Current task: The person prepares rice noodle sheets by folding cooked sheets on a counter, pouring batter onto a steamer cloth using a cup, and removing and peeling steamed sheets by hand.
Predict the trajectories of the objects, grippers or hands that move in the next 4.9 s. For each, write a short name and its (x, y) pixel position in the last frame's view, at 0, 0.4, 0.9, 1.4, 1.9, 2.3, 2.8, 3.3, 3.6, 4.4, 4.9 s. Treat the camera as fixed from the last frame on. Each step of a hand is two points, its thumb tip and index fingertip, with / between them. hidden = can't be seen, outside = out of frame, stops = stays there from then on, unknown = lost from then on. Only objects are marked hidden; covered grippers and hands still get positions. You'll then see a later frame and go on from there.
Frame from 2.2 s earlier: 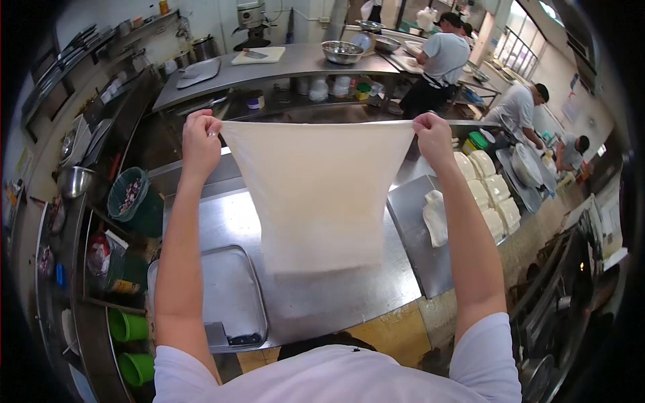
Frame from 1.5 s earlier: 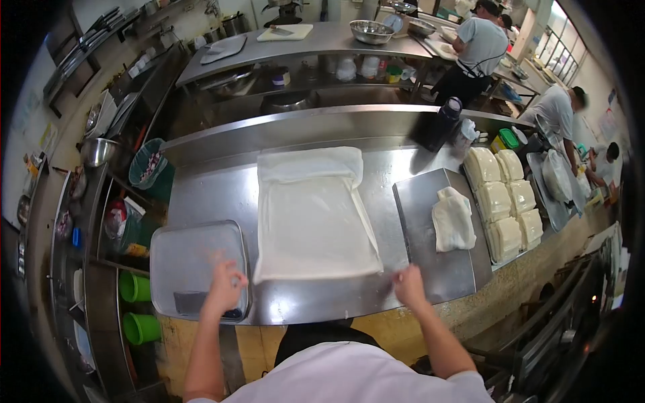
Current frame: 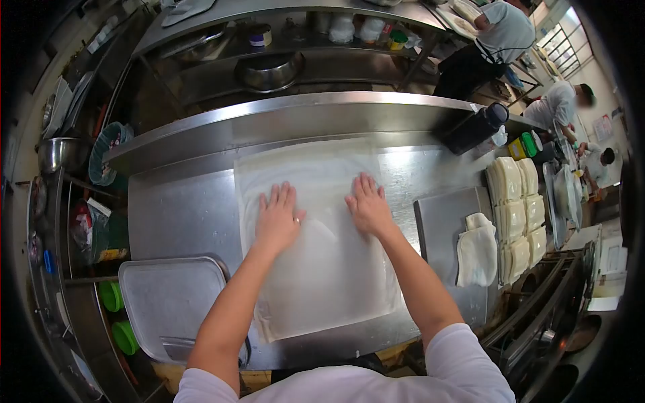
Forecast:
white steamer cloth: (317, 242) (317, 242) (317, 244) (321, 269) (316, 274) (320, 272) (321, 278) (317, 281) (321, 289) (337, 316) (337, 316)
left hand: (303, 213)/(290, 188) (269, 220)/(259, 195) (239, 180)/(238, 176) (240, 267)/(240, 254) (238, 198)/(212, 185) (254, 261)/(250, 257) (252, 292)/(250, 289) (252, 275)/(246, 274) (260, 333)/(256, 329) (384, 402)/(391, 393) outside
right hand: (348, 198)/(359, 179) (362, 200)/(375, 183) (367, 160)/(367, 156) (389, 242)/(389, 228) (360, 236)/(364, 213) (378, 237)/(375, 227) (386, 266)/(384, 254) (343, 272)/(350, 239) (396, 296)/(389, 287) (399, 397)/(406, 387) outside

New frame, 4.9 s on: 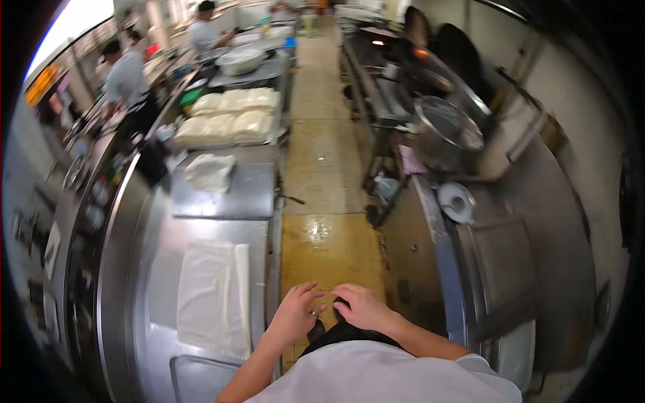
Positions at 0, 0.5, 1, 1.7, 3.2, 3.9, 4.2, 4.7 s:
white steamer cloth: hidden (512, 365) (512, 365) (518, 368) (530, 372) (587, 308) (577, 260) (557, 221)
left hand: (324, 308)/(321, 295) (451, 343)/(456, 333) (509, 354)/(515, 353) (509, 353)/(507, 352) (549, 332)/(550, 330) (613, 225)/(610, 224) (590, 170)/(587, 171) (554, 137)/(554, 138)
right hand: (337, 304)/(335, 294) (456, 344)/(459, 334) (508, 391)/(516, 386) outside (540, 402)/(540, 401) unknown

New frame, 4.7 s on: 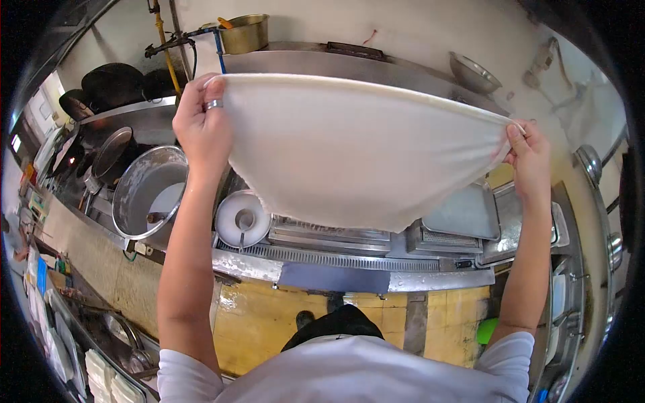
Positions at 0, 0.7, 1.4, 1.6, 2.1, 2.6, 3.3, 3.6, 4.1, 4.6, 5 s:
white steamer cloth: (353, 151) (335, 230) (335, 200) (335, 192) stops
left hand: (216, 80)/(218, 78) (282, 187)/(281, 187) (293, 146)/(291, 145) (294, 141)/(292, 141) (290, 142)/(289, 135) (292, 149)/(295, 140) (290, 216)/(294, 206) (291, 220)/(293, 210) (327, 230)/(325, 217) (309, 235)/(308, 225) (287, 243)/(286, 232)
right hand: (510, 122)/(502, 123) (394, 204)/(393, 205) (387, 162)/(392, 163) (387, 160)/(391, 158) (356, 165)/(365, 158) (294, 145)/(293, 144) (313, 218)/(311, 218) (378, 230)/(378, 230) (376, 155)/(382, 146) (382, 222)/(391, 204) (309, 213)/(309, 216)

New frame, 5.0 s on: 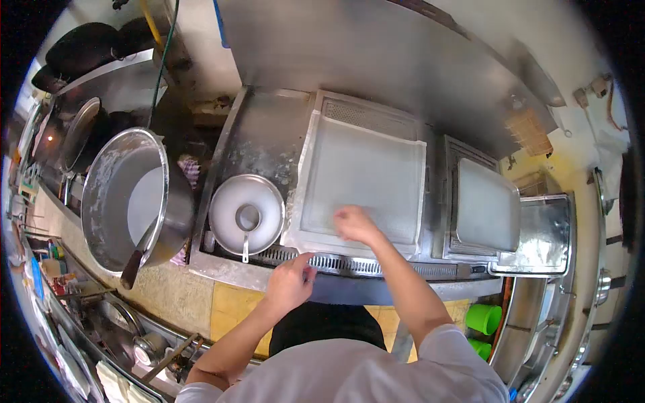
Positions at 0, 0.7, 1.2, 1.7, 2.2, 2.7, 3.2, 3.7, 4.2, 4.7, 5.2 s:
long metal ladle with wooden handle: (139, 254) (139, 254) (139, 254) (112, 238) (144, 217) (143, 237) (157, 213) (162, 225) (159, 208) (193, 219) (183, 192)
left hand: (312, 273)/(310, 257) (351, 289)/(347, 274) (253, 318)/(242, 300) (117, 289)/(110, 276) (120, 280)/(115, 272) (124, 278)/(116, 269) (124, 280)/(116, 271) (123, 280)/(116, 271) (120, 278)/(113, 269) (181, 256)/(179, 253) (126, 198)/(124, 196)
right hand: (336, 220)/(335, 222) (411, 249)/(410, 244) (271, 313)/(255, 292) (95, 260)/(91, 253) (138, 261)/(144, 260) (131, 284)/(132, 271) (130, 248)/(142, 240) (135, 256)/(144, 269) (161, 287)/(162, 270) (190, 337)/(165, 275) (246, 244)/(260, 243)

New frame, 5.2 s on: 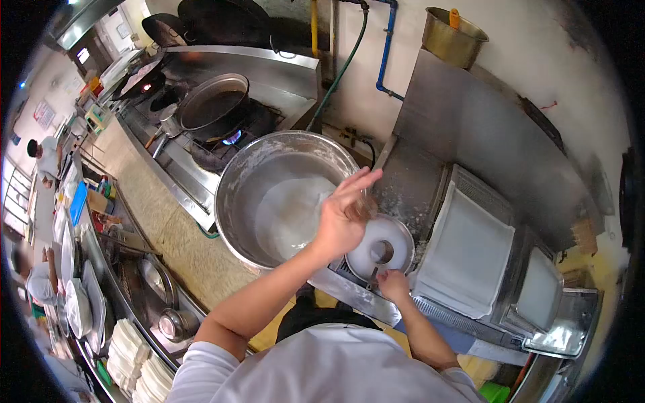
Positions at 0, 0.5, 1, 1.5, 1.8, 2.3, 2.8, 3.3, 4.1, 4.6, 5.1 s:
long metal ladle with wooden handle: (348, 214) (290, 172) (259, 176) (241, 226) (245, 242) (247, 232) (259, 244) stops
small metal cup with handle: (381, 252) (381, 250) (398, 174) (295, 184) (289, 189) (295, 206) (320, 199) (453, 250) (485, 258) (482, 269) (494, 257)
left hand: (361, 211)/(371, 211) (288, 159)/(286, 154) (247, 165)/(242, 160) (217, 206)/(210, 203) (211, 216)/(205, 210) (210, 202)/(203, 194) (248, 265)/(252, 268) (403, 293)/(406, 283) (434, 297)/(437, 289) (426, 293)/(428, 287) (423, 291)/(424, 285)
right hand: (378, 274)/(385, 276) (380, 265)/(378, 267) (384, 200)/(378, 205) (307, 189)/(307, 187) (299, 195)/(301, 194) (306, 206)/(309, 206) (341, 211)/(340, 216) (469, 271)/(464, 276) (485, 274)/(482, 276) (482, 286)/(482, 287) (490, 272)/(490, 272)

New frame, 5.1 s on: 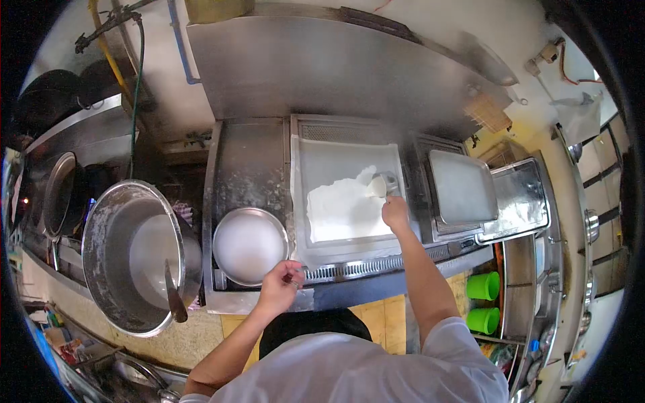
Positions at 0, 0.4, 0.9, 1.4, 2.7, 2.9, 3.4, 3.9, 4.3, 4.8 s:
small metal cup with handle: (382, 186) (380, 154) (404, 179) (395, 186) (253, 255) stops
left hand: (301, 275)/(300, 267) (341, 245)/(332, 228) (353, 185)/(328, 168) (324, 200)/(304, 187) (267, 301)/(260, 289) (275, 322)/(258, 314) outside outside unknown
right hand: (386, 204)/(386, 204) (386, 184)/(385, 168) (408, 216)/(404, 197) (406, 222)/(402, 202) (282, 292)/(275, 284) (289, 316)/(279, 308) outside outside outside outside

